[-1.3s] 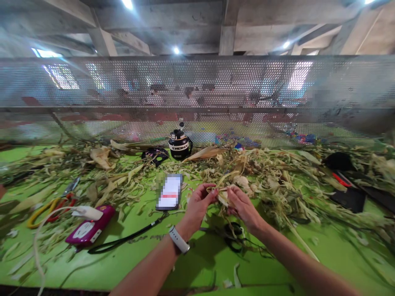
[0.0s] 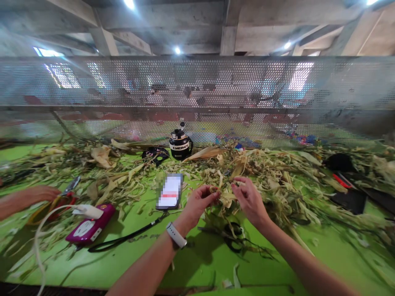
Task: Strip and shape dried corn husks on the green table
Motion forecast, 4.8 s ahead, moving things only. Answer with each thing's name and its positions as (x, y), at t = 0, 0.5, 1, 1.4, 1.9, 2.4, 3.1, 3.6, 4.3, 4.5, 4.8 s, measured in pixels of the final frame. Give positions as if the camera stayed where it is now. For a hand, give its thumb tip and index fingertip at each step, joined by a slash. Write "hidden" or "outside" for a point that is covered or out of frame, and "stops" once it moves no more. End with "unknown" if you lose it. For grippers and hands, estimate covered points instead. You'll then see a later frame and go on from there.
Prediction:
woven corn husk strips: (226, 197) (225, 201) (223, 202) (223, 201) (224, 201) (227, 209) (230, 206) (227, 203) (226, 204) stops
left hand: (221, 195)/(219, 192) (224, 199)/(222, 198) (227, 202)/(220, 202) (227, 203)/(220, 205) (228, 209)/(223, 209) (233, 215)/(233, 212) (237, 226)/(237, 227) (227, 200)/(229, 208) (225, 198)/(223, 199) (223, 194)/(220, 198) (220, 191)/(219, 194)
right hand: (233, 187)/(233, 182) (227, 196)/(225, 200) (225, 201)/(225, 189) (226, 205)/(221, 189) (228, 210)/(218, 189) (225, 198)/(226, 201) (225, 192)/(227, 197) (231, 189)/(239, 203) (227, 196)/(234, 207) (227, 195)/(235, 206) (228, 193)/(235, 202)

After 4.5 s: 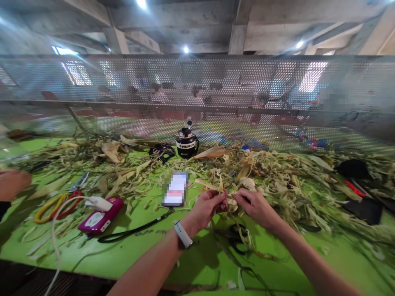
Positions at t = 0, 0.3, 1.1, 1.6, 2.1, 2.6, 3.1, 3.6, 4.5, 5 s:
left hand: (230, 194)/(226, 199) (227, 192)/(225, 194) (229, 192)/(231, 189) (228, 192)/(228, 188) (233, 198)/(231, 196) (233, 203)/(230, 203) (236, 205)/(239, 209) (244, 228)/(240, 228) (234, 202)/(232, 216) (230, 196)/(232, 205)
right hand: (234, 196)/(242, 207) (235, 194)/(241, 204) (222, 217)/(232, 224) (223, 236)/(232, 241) (241, 188)/(243, 210) (240, 192)/(242, 207) (236, 193)/(230, 198) (232, 210)/(224, 202) (234, 201)/(241, 213) (242, 185)/(246, 195)

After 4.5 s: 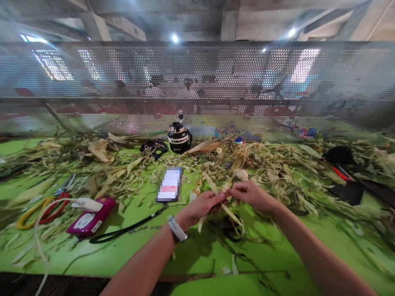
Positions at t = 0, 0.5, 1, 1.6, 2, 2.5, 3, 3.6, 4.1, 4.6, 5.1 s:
woven corn husk strips: (225, 197) (225, 191) (214, 182) (223, 189) (222, 187) (222, 188) (215, 182) (222, 192) (223, 187) (216, 185) (215, 190)
left hand: (227, 194)/(226, 207) (223, 189)/(226, 196) unknown
right hand: (227, 192)/(235, 203) (235, 176)/(239, 186) (216, 197)/(218, 204) (227, 187)/(228, 189) (224, 189)/(226, 192) (224, 186)/(225, 190) (223, 187)/(224, 184) (225, 188)/(224, 190) (222, 187)/(224, 190) (220, 189)/(220, 190) (221, 197)/(216, 194)

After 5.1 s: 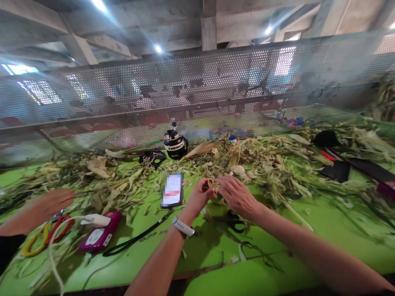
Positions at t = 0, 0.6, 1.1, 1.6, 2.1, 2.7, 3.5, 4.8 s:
woven corn husk strips: (215, 187) (222, 189) (218, 187) (220, 188) (223, 187) (222, 187) (228, 191) (225, 189)
left hand: (218, 188)/(214, 184) (223, 190)/(219, 186) (221, 188)/(217, 185) (225, 191)/(221, 186) (228, 193)/(224, 188) (221, 186)/(219, 184) (228, 195)/(229, 192) (227, 192)/(227, 195)
right hand: (222, 193)/(217, 191) (226, 183)/(224, 184) (221, 187)/(220, 189) (222, 185)/(224, 181) (224, 184)/(225, 179) (225, 182)/(225, 180) (225, 180)/(227, 186) (224, 181)/(224, 187)

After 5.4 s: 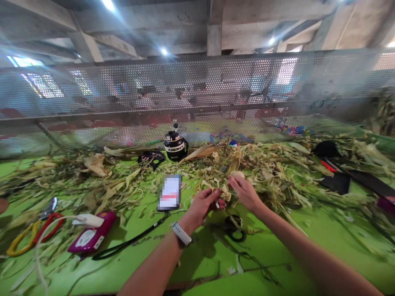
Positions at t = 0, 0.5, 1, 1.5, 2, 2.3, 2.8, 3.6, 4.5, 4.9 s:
woven corn husk strips: (225, 193) (223, 198) (225, 194) (217, 196) (222, 192) (223, 192) (225, 194) (228, 202) (224, 194) (216, 190)
left hand: (221, 191)/(220, 196) (225, 197)/(217, 197) (218, 190)/(215, 188) (219, 188)/(220, 187) (216, 186)/(217, 186) (225, 192)/(224, 194) (228, 198)/(227, 204) (230, 200)/(231, 208) (215, 185)/(221, 184) (216, 186)/(217, 183)
right hand: (227, 179)/(229, 189) (222, 187)/(228, 198) (227, 182)/(231, 193) (213, 204)/(220, 211) (227, 189)/(230, 199) (225, 184)/(220, 188) (224, 188)/(221, 179) (222, 188)/(223, 194) (236, 175)/(236, 177) (216, 200)/(224, 210)

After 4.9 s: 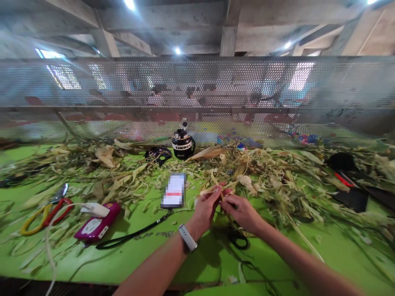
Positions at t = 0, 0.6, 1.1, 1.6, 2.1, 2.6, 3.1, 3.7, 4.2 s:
woven corn husk strips: (222, 193) (221, 196) (228, 197) (231, 195) (231, 197) (229, 201) (232, 206) (232, 202) (230, 194)
left hand: (223, 189)/(224, 186) (220, 187)/(219, 184) (227, 192)/(225, 194) (233, 199)/(231, 198) (235, 207)/(234, 209) (229, 205)/(225, 214) (234, 208)/(233, 216) (235, 206)/(230, 213) (227, 195)/(228, 191)
right hand: (221, 203)/(228, 214) (218, 208)/(227, 217) (233, 187)/(237, 202) (238, 186)/(240, 206) (234, 190)/(233, 198) (229, 202)/(223, 199) (229, 195)/(227, 202) (230, 189)/(236, 203) (236, 183)/(235, 197)

